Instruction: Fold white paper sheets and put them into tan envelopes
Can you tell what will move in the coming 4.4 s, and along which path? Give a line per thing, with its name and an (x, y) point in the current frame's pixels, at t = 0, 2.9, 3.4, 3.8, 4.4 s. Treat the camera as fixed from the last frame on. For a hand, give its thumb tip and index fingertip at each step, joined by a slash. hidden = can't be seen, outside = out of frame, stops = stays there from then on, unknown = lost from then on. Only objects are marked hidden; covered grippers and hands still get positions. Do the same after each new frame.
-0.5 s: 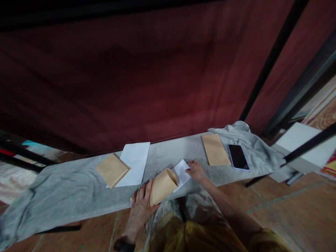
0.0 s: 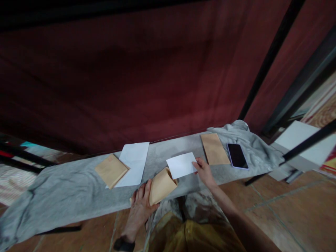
tan envelope: (156, 189) (168, 167) (170, 162) stops
left hand: (153, 202)/(149, 181) (160, 183)/(154, 179) (178, 178)/(176, 176) (170, 176)/(169, 172) (169, 171)/(169, 163)
right hand: (194, 163)/(192, 164) (185, 168)/(182, 170) (186, 170)/(186, 171) (189, 171)/(186, 168) (181, 176)/(174, 169)

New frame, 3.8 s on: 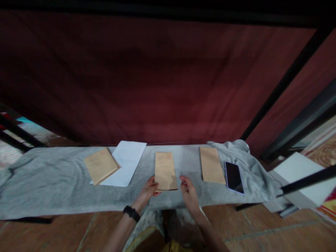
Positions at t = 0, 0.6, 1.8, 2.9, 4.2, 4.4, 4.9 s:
left hand: (161, 185)/(160, 180) (161, 179)/(163, 170) (173, 175)/(176, 168) (167, 192)/(171, 187) (165, 199)/(170, 190) (164, 201)/(169, 195) (174, 175)/(175, 167)
right hand: (182, 183)/(179, 179) (172, 187)/(167, 178) (177, 185)/(170, 185) (167, 162)/(168, 155) (175, 195)/(168, 189) stops

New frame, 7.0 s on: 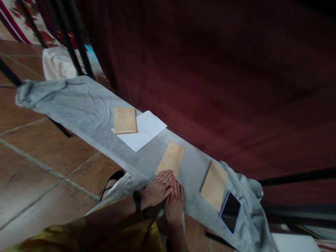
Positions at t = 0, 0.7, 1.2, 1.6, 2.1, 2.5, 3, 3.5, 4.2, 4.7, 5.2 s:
tan envelope: (171, 160) (172, 161) (172, 161) (179, 156) (178, 162) (173, 161) (174, 160) (172, 162) stops
left hand: (171, 190)/(175, 177) (161, 182)/(162, 170) (161, 172)/(162, 161) (173, 172)/(175, 164) (166, 173)/(169, 163) (160, 172)/(165, 166) (180, 164)/(182, 155) (184, 158)/(185, 150) (170, 190)/(179, 178) (167, 195)/(176, 184) (167, 195)/(175, 184)
right hand: (171, 193)/(171, 180) (170, 192)/(172, 180) (171, 192)/(171, 180) (178, 179)/(175, 176) (173, 180)/(166, 180) (170, 186)/(172, 175) (169, 185)/(171, 175) (171, 189)/(168, 179) (181, 183)/(175, 179) (172, 157)/(174, 150) (176, 154)/(182, 150)

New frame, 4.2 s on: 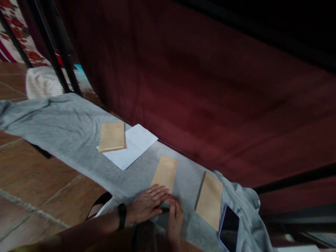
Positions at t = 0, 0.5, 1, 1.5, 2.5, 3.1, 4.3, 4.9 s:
left hand: (161, 212)/(171, 197) (159, 219)/(168, 204) (158, 219)/(168, 204) (158, 208)/(168, 202) (178, 172)/(178, 162) (168, 196)/(173, 186) (152, 222)/(159, 200) (164, 219)/(167, 198)
right hand: (173, 202)/(167, 198) (164, 173)/(166, 164) (168, 169)/(175, 163) (166, 204)/(165, 192) (167, 212)/(163, 199) (167, 213)/(165, 200) (162, 215)/(166, 200) (166, 216)/(168, 201)

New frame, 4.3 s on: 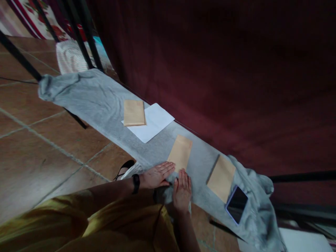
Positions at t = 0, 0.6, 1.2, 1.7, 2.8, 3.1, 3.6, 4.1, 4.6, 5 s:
tan envelope: (180, 155) (180, 155) (181, 152) (181, 153) (187, 140) (181, 152) stops
left hand: (169, 185)/(175, 170) (179, 185)/(182, 170) (190, 160)/(191, 150) (187, 162)/(189, 152) (181, 154)/(183, 153) (174, 161)/(172, 161) (175, 170)/(175, 171) (177, 173)/(180, 162) (191, 154)/(193, 146) (191, 156)/(193, 149)
right hand: (177, 182)/(181, 171) (181, 183)/(183, 173) (182, 183)/(183, 172) (182, 182)/(183, 172) (188, 182)/(192, 172) (180, 180)/(183, 170) (171, 180)/(174, 170) (177, 182)/(177, 171) stops

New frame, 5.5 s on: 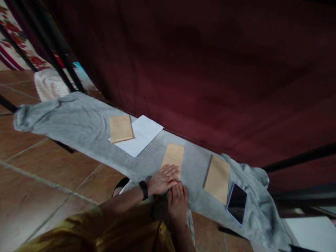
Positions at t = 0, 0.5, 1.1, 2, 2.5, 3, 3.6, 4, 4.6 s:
tan envelope: (172, 162) (171, 164) (172, 161) (172, 163) (172, 161) (172, 163) (183, 157) (173, 163) (171, 161)
left hand: (176, 183)/(180, 173) (164, 198)/(171, 182) (161, 195)/(169, 179) (162, 193)/(170, 181) (160, 191)/(167, 178) (161, 181)/(163, 171) (170, 171)/(171, 165) (168, 177)/(168, 165) (175, 170)/(175, 160)
right hand: (172, 193)/(172, 182) (175, 198)/(176, 185) (171, 177)/(172, 167) (176, 157)/(181, 151) (166, 178)/(169, 168) (169, 184)/(175, 173) (185, 175)/(184, 167) (182, 181)/(186, 173) (166, 186)/(171, 176)

